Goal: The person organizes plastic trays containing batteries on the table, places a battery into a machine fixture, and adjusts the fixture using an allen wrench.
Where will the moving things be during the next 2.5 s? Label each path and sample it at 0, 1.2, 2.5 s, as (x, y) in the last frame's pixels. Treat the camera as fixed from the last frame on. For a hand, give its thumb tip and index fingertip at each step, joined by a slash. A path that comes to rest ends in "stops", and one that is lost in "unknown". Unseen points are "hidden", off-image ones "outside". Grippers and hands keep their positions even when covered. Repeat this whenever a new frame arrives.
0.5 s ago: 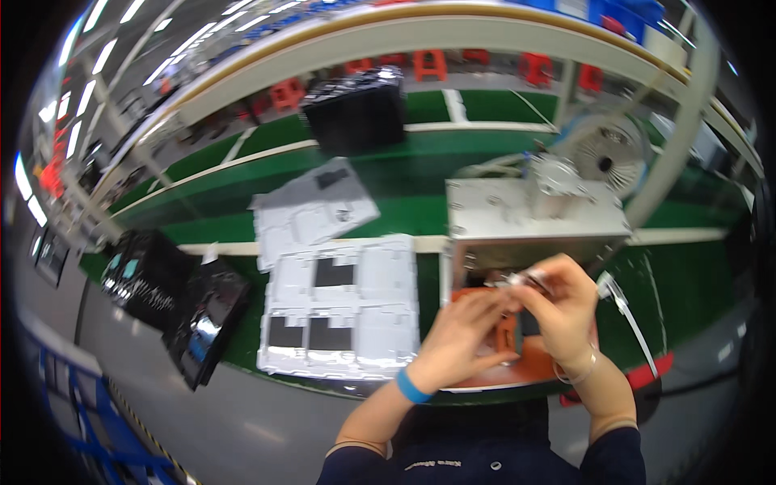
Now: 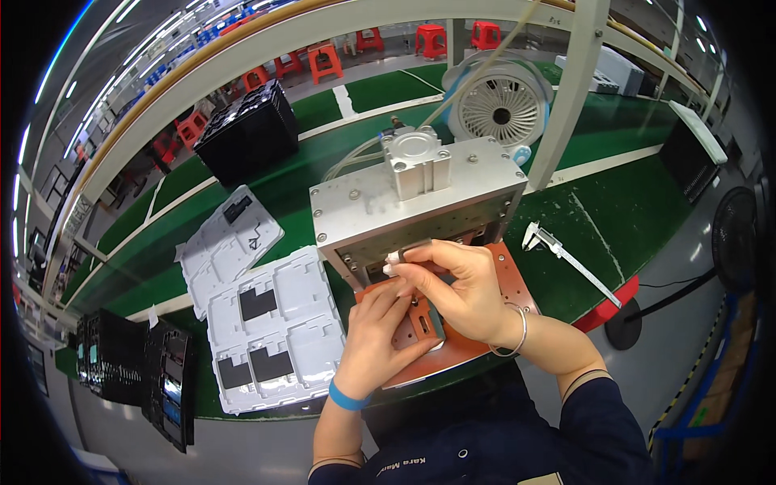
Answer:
black allen wrench: (416, 246) (592, 221) (592, 221)
left hand: (432, 342)/(414, 293) (432, 357)/(409, 288) (432, 368)/(406, 303)
right hand: (410, 272)/(405, 256) (484, 315)/(476, 281) (478, 312)/(468, 289)

